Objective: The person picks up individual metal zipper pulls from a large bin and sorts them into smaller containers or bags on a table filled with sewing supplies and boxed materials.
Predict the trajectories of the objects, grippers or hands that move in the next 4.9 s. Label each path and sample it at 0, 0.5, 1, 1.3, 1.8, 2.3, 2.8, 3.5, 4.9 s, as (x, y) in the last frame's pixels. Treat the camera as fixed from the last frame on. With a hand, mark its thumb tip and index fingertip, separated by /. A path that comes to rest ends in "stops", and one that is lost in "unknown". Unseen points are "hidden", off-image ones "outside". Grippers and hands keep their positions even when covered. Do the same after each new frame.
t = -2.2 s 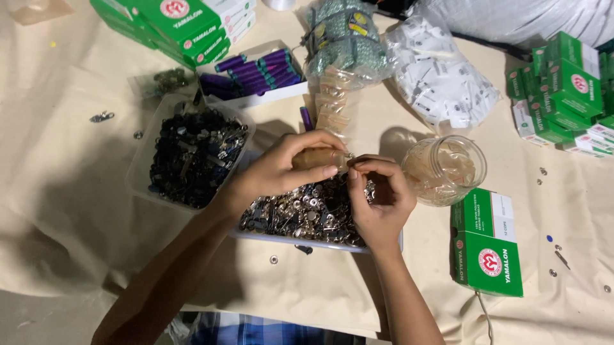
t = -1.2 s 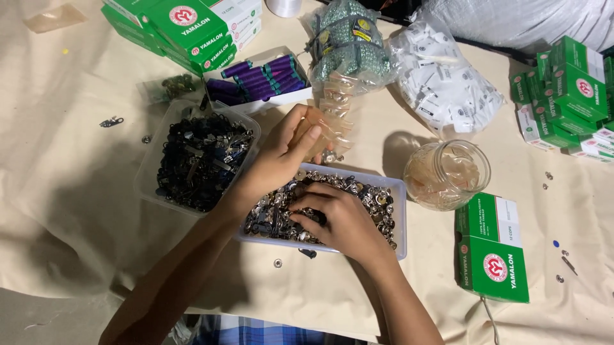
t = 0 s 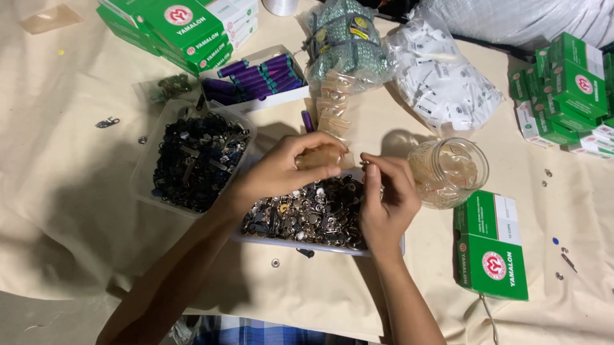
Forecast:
small clear plastic bag: (325, 159) (323, 134) (323, 134) (321, 135) (322, 136) (322, 154) (320, 157) (318, 147) (321, 160)
silver metal snap button: hidden hidden hidden (317, 199) (320, 196) (344, 174) (343, 177) hidden (340, 183)
left hand: (340, 165)/(348, 145) (327, 134)/(334, 126) (325, 134)/(335, 125) (328, 134)/(340, 123) (328, 136)/(340, 125) (340, 174)/(351, 152) (340, 175)/(344, 165) (335, 164)/(339, 147) (332, 179)/(336, 176)
right hand: (375, 163)/(365, 155) (317, 195)/(319, 188) (310, 199)/(305, 193) (316, 207)/(306, 190) (316, 203)/(309, 184) (350, 181)/(351, 179) (340, 184)/(352, 180) (352, 183)/(349, 165) (330, 187)/(341, 174)

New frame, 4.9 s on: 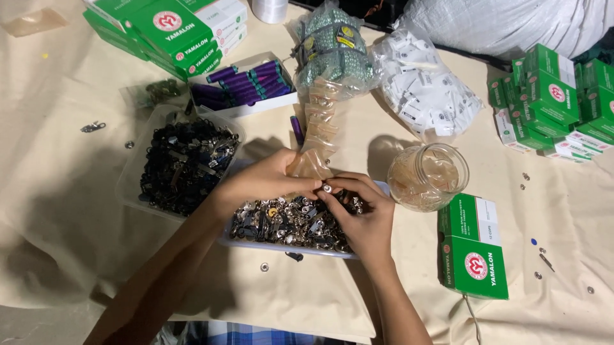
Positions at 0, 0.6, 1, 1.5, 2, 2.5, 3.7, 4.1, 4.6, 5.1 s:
small clear plastic bag: (309, 166) (310, 167) (309, 166) (310, 166) (309, 167) (309, 165) (311, 165) (305, 144) (306, 145) (310, 178)
left hand: (320, 185)/(323, 182) (322, 187)/(327, 180) (321, 188)/(328, 182) (316, 185)/(317, 181) (317, 188)/(320, 177) (319, 183)/(326, 164) (327, 176)/(334, 159) (290, 121)/(316, 125) (313, 146)/(324, 127) (328, 200)/(338, 172)
right hand: (318, 192)/(328, 180) (315, 196)/(329, 189) (325, 189)/(328, 177) (323, 192)/(322, 179) (322, 202)/(327, 195) (329, 186)/(333, 175) (344, 185)/(348, 161) (288, 219)/(285, 208) (293, 213)/(289, 206) (333, 184)/(334, 179)

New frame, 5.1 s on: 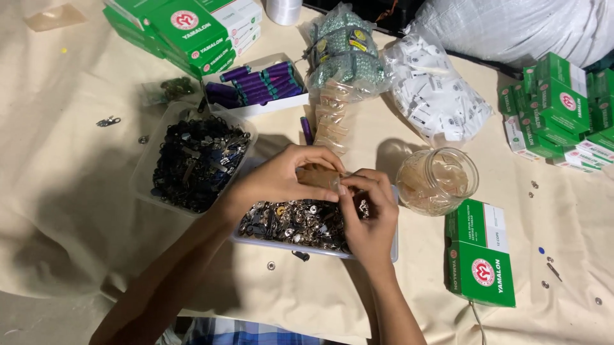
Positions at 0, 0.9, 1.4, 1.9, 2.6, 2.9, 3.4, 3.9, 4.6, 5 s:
small clear plastic bag: (319, 178) (321, 179) (324, 182) (322, 185) (344, 172) (344, 165) (323, 142) (319, 132) (318, 138) (314, 137)
left hand: (337, 200)/(347, 173) (340, 194)/(346, 169) (336, 200)/(345, 166) (336, 210)/(340, 174) (333, 198)/(337, 163) (331, 186)/(336, 169) (319, 166)/(323, 145) (316, 144)/(312, 143) (320, 145)/(320, 138) (318, 144)/(316, 140)
right hand: (342, 185)/(343, 180) (316, 242)/(311, 229) (333, 218)/(333, 214) (335, 201)/(336, 186) (341, 194)/(353, 173) (342, 189)/(347, 183) (321, 218)/(321, 211) (307, 208)/(303, 189) (313, 196)/(307, 186) (290, 201)/(292, 201)

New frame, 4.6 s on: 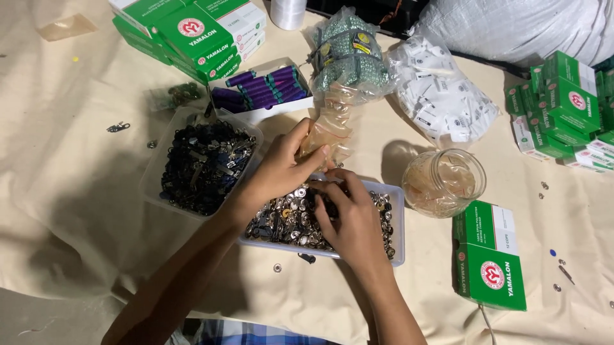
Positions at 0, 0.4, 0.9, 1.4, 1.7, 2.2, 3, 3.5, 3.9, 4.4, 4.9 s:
small clear plastic bag: (324, 140) (320, 139) (333, 166) (299, 128) (277, 116) (262, 115) (329, 166) (331, 179) (326, 156) (329, 162) (328, 163)
left hand: (326, 146)/(326, 140) (324, 146)/(322, 142) (341, 180)/(347, 154) (303, 118)/(309, 108) (273, 103)/(287, 101) (260, 101)/(280, 109) (344, 183)/(334, 154) (342, 198)/(352, 167) (335, 177)/(337, 141) (341, 178)/(326, 167) (342, 179)/(331, 162)
right hand: (319, 198)/(314, 187) (296, 203)/(299, 202) (372, 178)/(372, 174) (291, 204)/(285, 196) (282, 203)/(277, 199) (254, 214)/(251, 205) (345, 194)/(342, 185) (353, 190)/(355, 182) (356, 194)/(355, 193) (336, 213)/(333, 208) (334, 215)/(331, 210)

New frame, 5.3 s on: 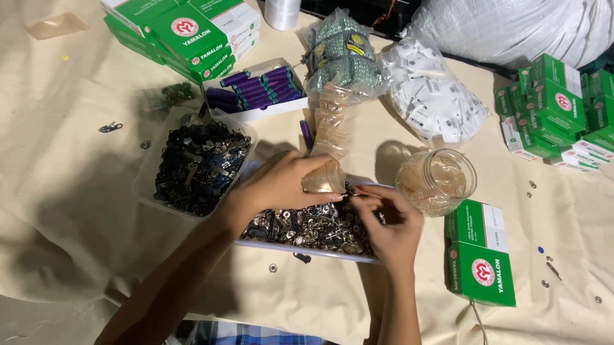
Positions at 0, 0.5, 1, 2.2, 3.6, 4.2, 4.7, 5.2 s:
small clear plastic bag: (324, 177) (327, 187) (322, 146) (324, 167) (312, 142) stops
left hand: (340, 202)/(336, 164) (339, 209)/(342, 177) (322, 161)/(318, 143) (339, 185)/(339, 159) (321, 145)/(314, 138) (323, 146)/(313, 140) (321, 145)/(312, 142) (318, 142)/(309, 140)
right hand: (353, 200)/(361, 189) (352, 195)/(349, 183) (313, 209)/(310, 202) (354, 171)/(351, 168) (313, 222)/(305, 210) (305, 207)/(303, 201) (310, 214)/(307, 206) (307, 206)/(295, 194)

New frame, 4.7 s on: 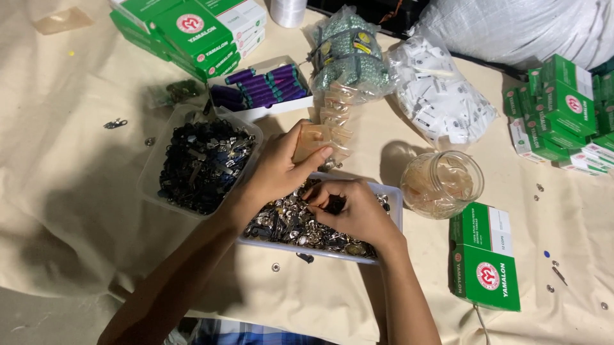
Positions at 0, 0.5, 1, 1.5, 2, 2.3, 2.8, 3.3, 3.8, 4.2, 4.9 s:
small clear plastic bag: (318, 143) (315, 141) (310, 140) (313, 139) (322, 153) (326, 162) (324, 157) (322, 169) (320, 170) (316, 143) (311, 137)
silver metal snap button: hidden hidden hidden hidden (348, 155) (345, 155) (338, 168) (337, 179) (336, 184) hidden hidden
left hand: (327, 144)/(317, 141) (324, 141)/(315, 139) (326, 146)/(313, 137) (326, 145)/(314, 138) (331, 166)/(335, 138) (333, 175)/(343, 149) (331, 171)/(337, 149) (334, 182)/(342, 162) (331, 183)/(347, 160) (323, 154)/(331, 144) (329, 145)/(316, 128)
right hand: (314, 213)/(311, 205) (311, 205)/(299, 193) (295, 207)/(285, 204) (299, 203)/(295, 198) (354, 160)/(358, 156) (345, 163)/(346, 157) (353, 163)/(348, 154) (353, 169)/(341, 173) (353, 173)/(338, 176) (342, 176)/(337, 172) (310, 204)/(304, 191)

